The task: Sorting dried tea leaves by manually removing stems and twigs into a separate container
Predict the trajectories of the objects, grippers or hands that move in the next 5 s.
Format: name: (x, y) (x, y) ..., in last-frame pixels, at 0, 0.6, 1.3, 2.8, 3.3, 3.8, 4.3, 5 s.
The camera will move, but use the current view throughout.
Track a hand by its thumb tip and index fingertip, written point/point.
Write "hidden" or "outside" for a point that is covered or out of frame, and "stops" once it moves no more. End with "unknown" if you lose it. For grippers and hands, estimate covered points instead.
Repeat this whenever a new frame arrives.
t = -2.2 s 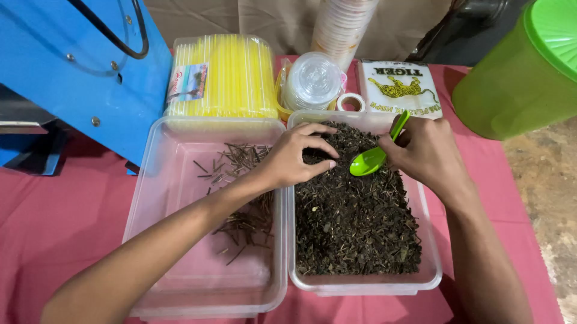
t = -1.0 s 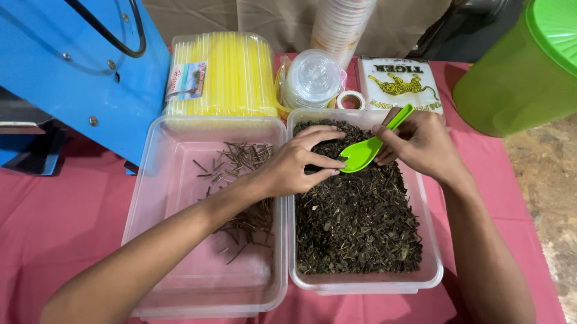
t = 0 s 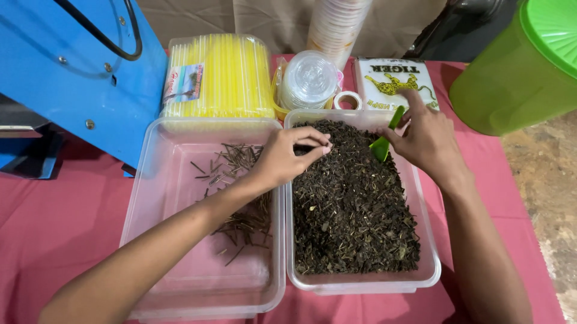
green plastic spoon: (387, 138) (385, 142) (399, 123) stops
small bunch of brown tea stems: (325, 146) (320, 143) (317, 128) (318, 126) (317, 126) (317, 128) stops
left hand: (323, 152)/(329, 144) (323, 148)/(328, 133) (315, 135)/(322, 127) (312, 135)/(323, 126) (313, 136)/(324, 122) (316, 133)/(326, 121) (315, 136)/(325, 129) (316, 139)/(326, 129)
right hand: (384, 131)/(398, 93) (387, 129)/(384, 118) (333, 132)/(335, 136) (349, 135)/(328, 127) (326, 145)/(319, 143) (334, 155)/(327, 152) (349, 153)/(330, 141) (334, 141)/(324, 128)

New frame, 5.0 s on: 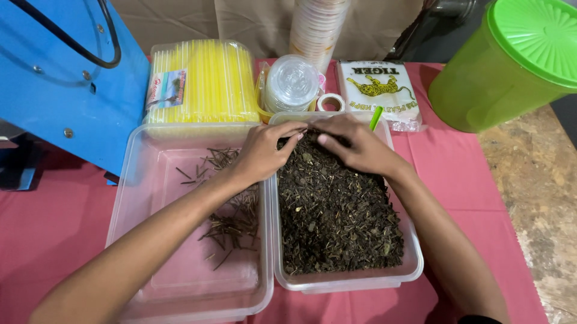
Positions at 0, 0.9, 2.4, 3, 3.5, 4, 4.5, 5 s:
right hand: (316, 140)/(306, 128) (322, 143)/(315, 132) (322, 144)/(314, 138) (318, 151)/(312, 147) (319, 151)/(313, 147) (319, 152)/(313, 148) (321, 146)/(315, 140) (319, 147)/(314, 143)

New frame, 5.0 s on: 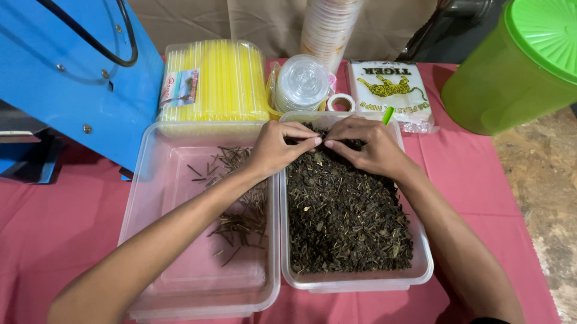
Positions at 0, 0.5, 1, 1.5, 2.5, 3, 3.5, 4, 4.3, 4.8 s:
green plastic spoon: (387, 119) (387, 119) (387, 119) (387, 119) (387, 119) (387, 119) (370, 137) (382, 144) (380, 140) (369, 128)
small bunch of brown tea stems: (316, 138) (318, 141) (317, 143) (310, 131) (298, 119) (296, 116) (306, 128) (310, 136) stops
left hand: (313, 140)/(320, 133) (318, 145)/(320, 138) (317, 147)/(316, 148) (310, 133)/(315, 132) (298, 122)/(302, 121) (295, 120)/(302, 122) (307, 131)/(311, 129) (314, 139)/(313, 136) stops
right hand: (328, 147)/(323, 143) (327, 147)/(322, 142) (325, 150)/(319, 146) (347, 141)/(347, 134) (321, 173)/(314, 170) (329, 161)/(338, 143) (350, 147)/(343, 145) (394, 147)/(383, 136) (388, 144)/(389, 140) (377, 122)/(390, 125)

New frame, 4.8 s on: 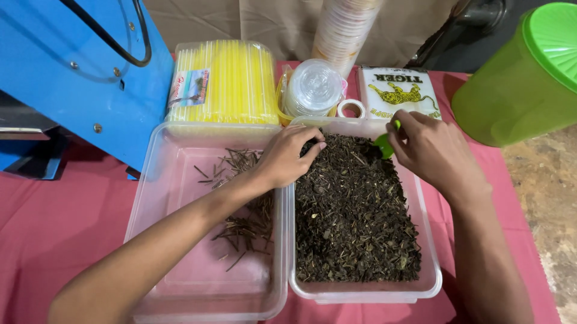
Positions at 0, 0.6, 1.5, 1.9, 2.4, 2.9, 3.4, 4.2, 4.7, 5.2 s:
green plastic spoon: (388, 140) (381, 140) (374, 137) stops
small bunch of brown tea stems: (321, 142) (324, 143) (323, 141) (322, 141) (327, 147) (326, 143) (326, 139) (327, 141) (331, 149) (332, 149)
right hand: (391, 131)/(404, 135) (385, 138)/(387, 135) (365, 134)/(369, 100) (343, 171)/(340, 149) (345, 168)/(338, 165) (350, 148)/(343, 141) (348, 151)/(338, 143) (342, 152)/(335, 143) (340, 154)/(333, 146) (341, 154)/(338, 151)

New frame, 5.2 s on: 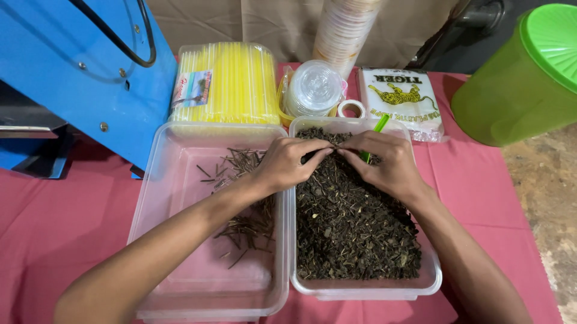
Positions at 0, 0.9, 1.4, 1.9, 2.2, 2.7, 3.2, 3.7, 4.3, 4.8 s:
green plastic spoon: (376, 132) (376, 132) (376, 132) (376, 132) (376, 132) (376, 132) (366, 146) (366, 135) (374, 140) (376, 163)
small bunch of brown tea stems: (332, 148) (331, 152) (334, 155) (314, 156) (279, 165) (258, 188) hidden hidden hidden hidden
left hand: (325, 151)/(334, 145) (327, 154)/(332, 151) (330, 156)/(335, 154) (307, 155)/(315, 154) (278, 169)/(285, 164) (264, 166)/(273, 159) (304, 192)/(306, 172) (330, 163)/(329, 162) (325, 171)/(322, 171) (324, 166)/(317, 167)
right hand: (340, 153)/(337, 150) (337, 158)/(334, 151) (337, 161)/(339, 156) (320, 161)/(324, 163) (292, 170)/(293, 163) (279, 176)/(281, 169) (358, 137)/(377, 147) (364, 137)/(365, 134) (378, 147)/(375, 144) (374, 159)/(380, 167)

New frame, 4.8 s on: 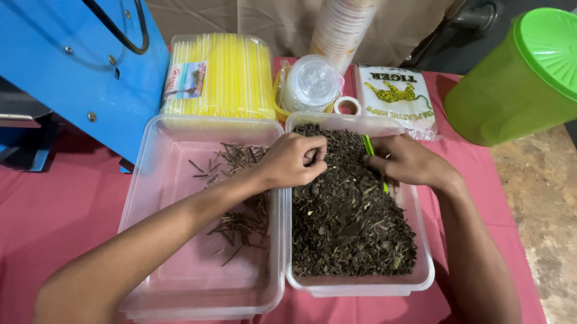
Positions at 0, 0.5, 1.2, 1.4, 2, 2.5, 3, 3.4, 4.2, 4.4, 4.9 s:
green plastic spoon: (374, 160) (371, 136) (336, 190) (337, 222) (322, 236) (327, 209) (366, 177) (388, 150) (399, 129) (391, 145) (358, 177)
left hand: (322, 162)/(315, 164) (320, 140)/(318, 152) (318, 136)/(322, 149) (324, 141)/(322, 157) (321, 140)/(317, 156) (321, 145)/(319, 157) (321, 149)/(321, 159) (316, 139)/(317, 145) (312, 178)/(316, 169) (315, 173)/(318, 169) (320, 160)/(320, 162)
right hand: (372, 156)/(378, 165) (370, 127)/(378, 136) (348, 198)/(334, 196) (347, 224)/(326, 227) (325, 235)/(319, 239) (337, 211)/(326, 211) (371, 186)/(358, 172) (393, 160)/(383, 142) (403, 124)/(410, 120) (391, 139)/(391, 140) (347, 182)/(344, 183)

